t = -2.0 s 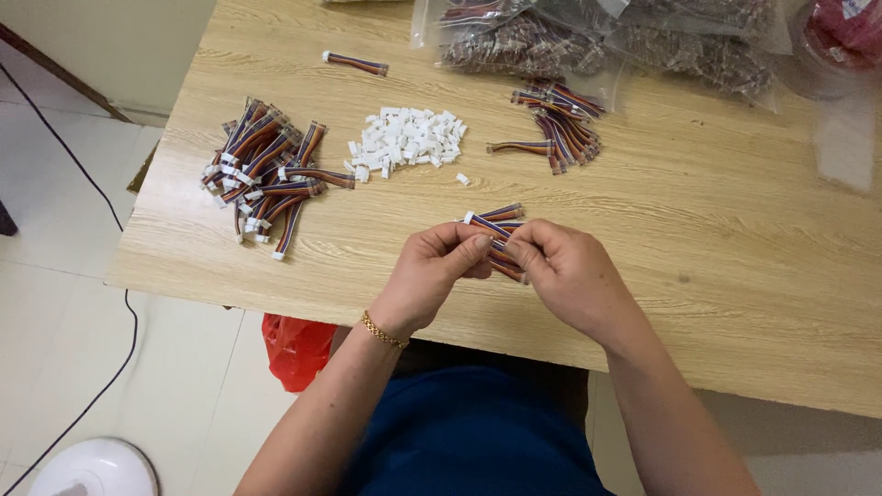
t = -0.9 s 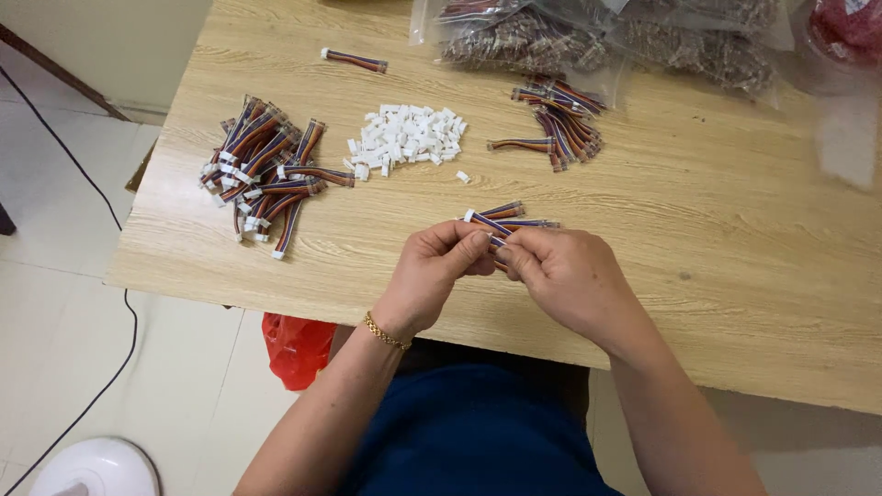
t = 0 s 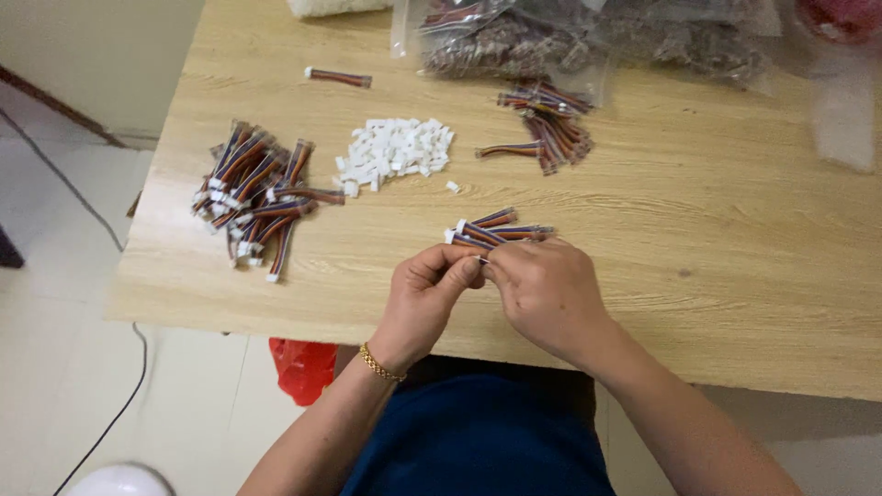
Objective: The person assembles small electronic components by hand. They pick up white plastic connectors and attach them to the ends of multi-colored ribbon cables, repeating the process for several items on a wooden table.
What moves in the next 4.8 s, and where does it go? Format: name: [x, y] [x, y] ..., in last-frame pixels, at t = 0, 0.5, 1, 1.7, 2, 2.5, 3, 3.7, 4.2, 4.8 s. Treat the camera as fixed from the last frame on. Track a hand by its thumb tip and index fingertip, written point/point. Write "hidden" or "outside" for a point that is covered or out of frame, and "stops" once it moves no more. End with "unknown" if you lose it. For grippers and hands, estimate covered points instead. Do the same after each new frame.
multi-colored ribbon cable with white connector: [491, 262] [500, 277] stops
multi-colored ribbon cable: [509, 149] [510, 141] [511, 136] [531, 247] [545, 256] [529, 255] [512, 297] [503, 267] [511, 280] [514, 264]
left hand: [475, 260]/[482, 254] [457, 221]/[452, 203] [458, 187]/[454, 160] [528, 258]/[535, 275] [509, 270]/[518, 279] [497, 272]/[504, 288] [499, 297]/[501, 307] [492, 265]/[496, 267] [494, 273]/[494, 279] [501, 241]/[500, 237]
right hand: [486, 265]/[494, 276] [532, 148]/[535, 133] [537, 141]/[537, 140] [544, 227]/[542, 209] [583, 217]/[590, 192] [556, 220]/[560, 195] [518, 295]/[526, 309] [511, 270]/[513, 281] [506, 286]/[507, 293] [502, 250]/[500, 256]

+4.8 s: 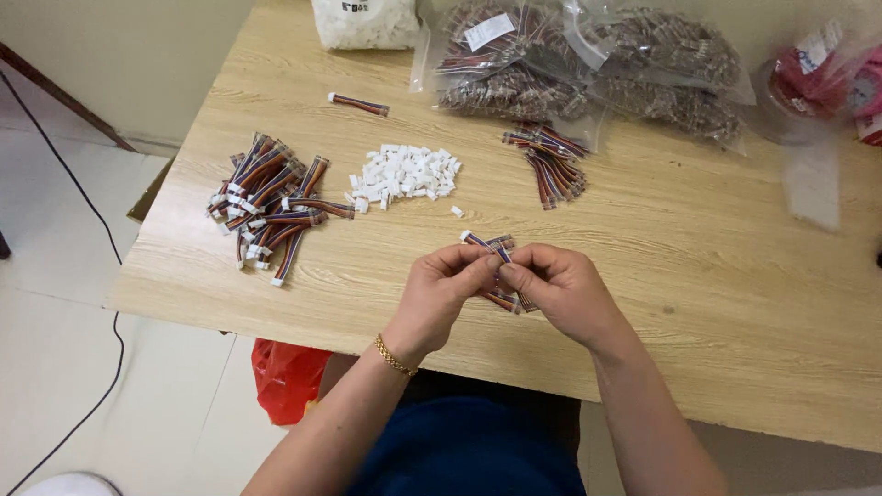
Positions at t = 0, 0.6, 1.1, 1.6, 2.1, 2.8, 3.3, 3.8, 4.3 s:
multi-colored ribbon cable: [515, 278] [514, 280] [516, 278] [516, 276] [516, 273] [512, 275] [503, 273] [499, 259] [499, 262]
left hand: [502, 260]/[502, 257] [510, 259]/[508, 259] [505, 260]/[503, 259] [503, 258]/[506, 253] [507, 256]/[512, 250] [503, 263]/[510, 257] [487, 256]/[494, 254] [468, 240]/[486, 233] [462, 258]/[483, 236]
right hand: [502, 269]/[500, 275] [506, 265]/[503, 274] [508, 265]/[503, 273] [505, 270]/[501, 274] [504, 276]/[501, 279] [498, 276]/[495, 285] [490, 278]/[485, 284] [489, 262]/[483, 267] [491, 262]/[486, 265]

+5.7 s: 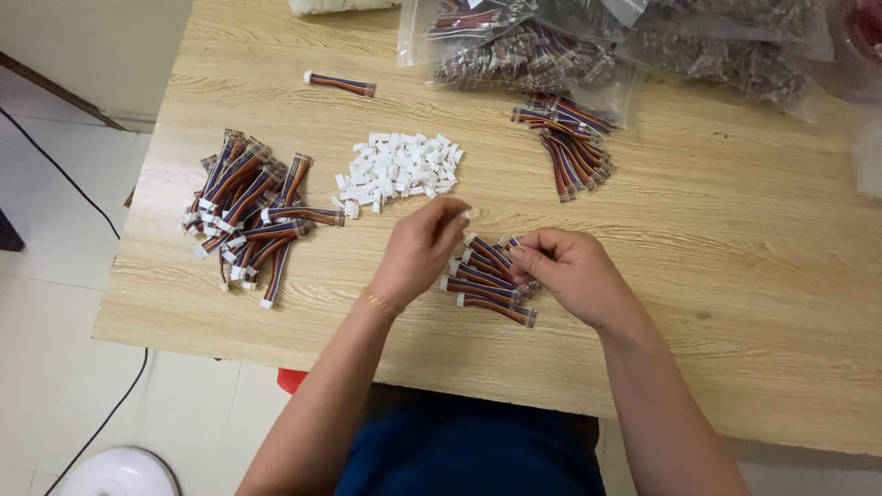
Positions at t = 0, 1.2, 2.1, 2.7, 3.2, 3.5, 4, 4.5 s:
multi-colored ribbon cable: [520, 254] [498, 331] [507, 321] [500, 323] [496, 328] [498, 327] stops
small white plastic connector: [466, 215] [474, 318] stops
left hand: [464, 222]/[470, 212] [469, 314]/[483, 289] [476, 332]/[490, 308] [463, 310]/[477, 286] stops
right hand: [509, 252]/[509, 262] [494, 338]/[497, 353] [501, 317]/[497, 324] [499, 329]/[499, 337] [496, 332]/[494, 346] [496, 331]/[495, 342] [496, 334]/[499, 345] [493, 339]/[498, 354]

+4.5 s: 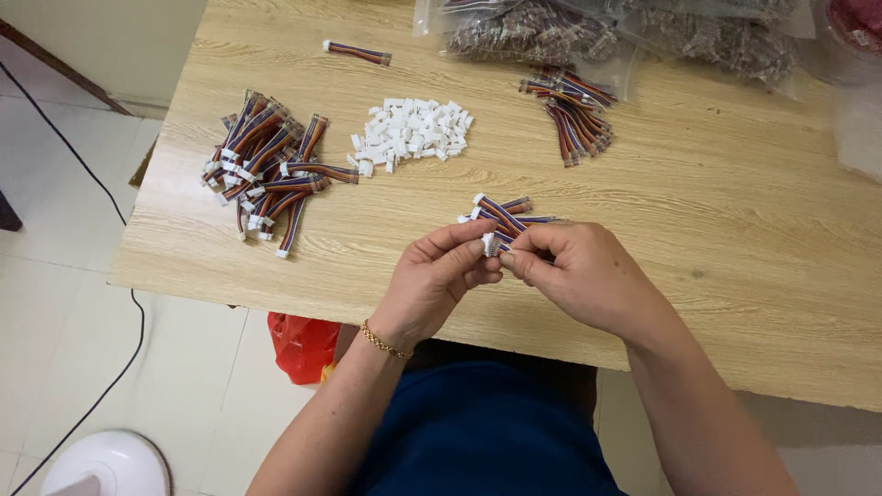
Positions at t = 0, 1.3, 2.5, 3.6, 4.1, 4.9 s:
multi-colored ribbon cable: [513, 251] [513, 247] [510, 244] [509, 246] [515, 244] [527, 266]
small white plastic connector: [489, 244] [487, 242] [486, 240] [485, 242] [492, 238] [505, 258]
left hand: [480, 247]/[491, 229] [477, 243]/[489, 223] [480, 241]/[487, 222] [481, 243]/[488, 223] [487, 239]/[494, 218] [499, 263]/[506, 238]
right hand: [508, 261]/[512, 276] [506, 259]/[506, 267] [504, 254]/[502, 256] [508, 254]/[503, 268] [513, 251]/[511, 259] [531, 280]/[532, 283]

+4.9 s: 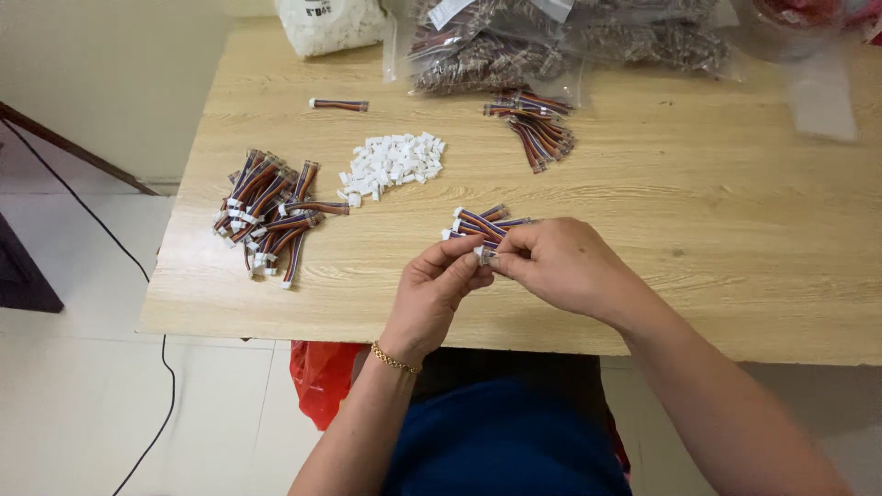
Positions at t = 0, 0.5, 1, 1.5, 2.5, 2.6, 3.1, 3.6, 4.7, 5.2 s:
multi-colored ribbon cable: [499, 258] [496, 250] [479, 245] [483, 240] [479, 249] [481, 249] [484, 245] [482, 242] [485, 239] [485, 235]
small white plastic connector: [481, 255] [480, 247] [466, 243] [470, 239] [465, 249] [467, 249] [469, 244] [469, 241] stops
left hand: [475, 259]/[480, 238] [475, 246]/[482, 230] [459, 241]/[470, 223] [464, 240]/[473, 224] [457, 247]/[467, 234] [459, 247]/[468, 234] [461, 243]/[472, 227] [461, 240]/[472, 226] [462, 239]/[469, 224] [471, 238]/[475, 220]
right hand: [500, 266]/[504, 271] [495, 253]/[498, 262] [483, 247]/[494, 260] [489, 238]/[502, 254] [485, 246]/[500, 258] [488, 247]/[503, 258] [489, 244]/[506, 259] [491, 243]/[499, 255] stops

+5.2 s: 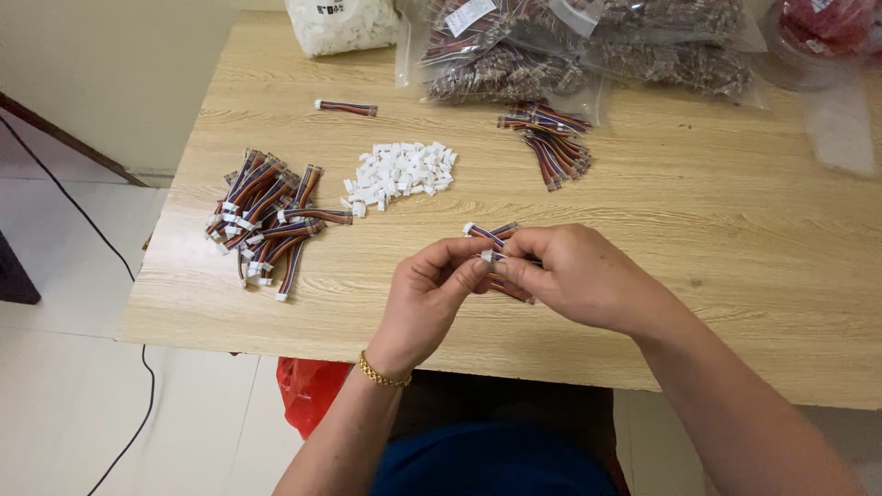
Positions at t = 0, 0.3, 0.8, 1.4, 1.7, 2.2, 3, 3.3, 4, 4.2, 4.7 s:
right hand: [505, 268]/[515, 286] [502, 266]/[505, 285] [498, 266]/[507, 284] [495, 271]/[501, 287] [495, 270]/[504, 287] [497, 267]/[500, 286] [497, 265]/[503, 289] [499, 258]/[488, 261] [502, 265]/[503, 287] [501, 268]/[505, 290] [498, 270]/[509, 284]

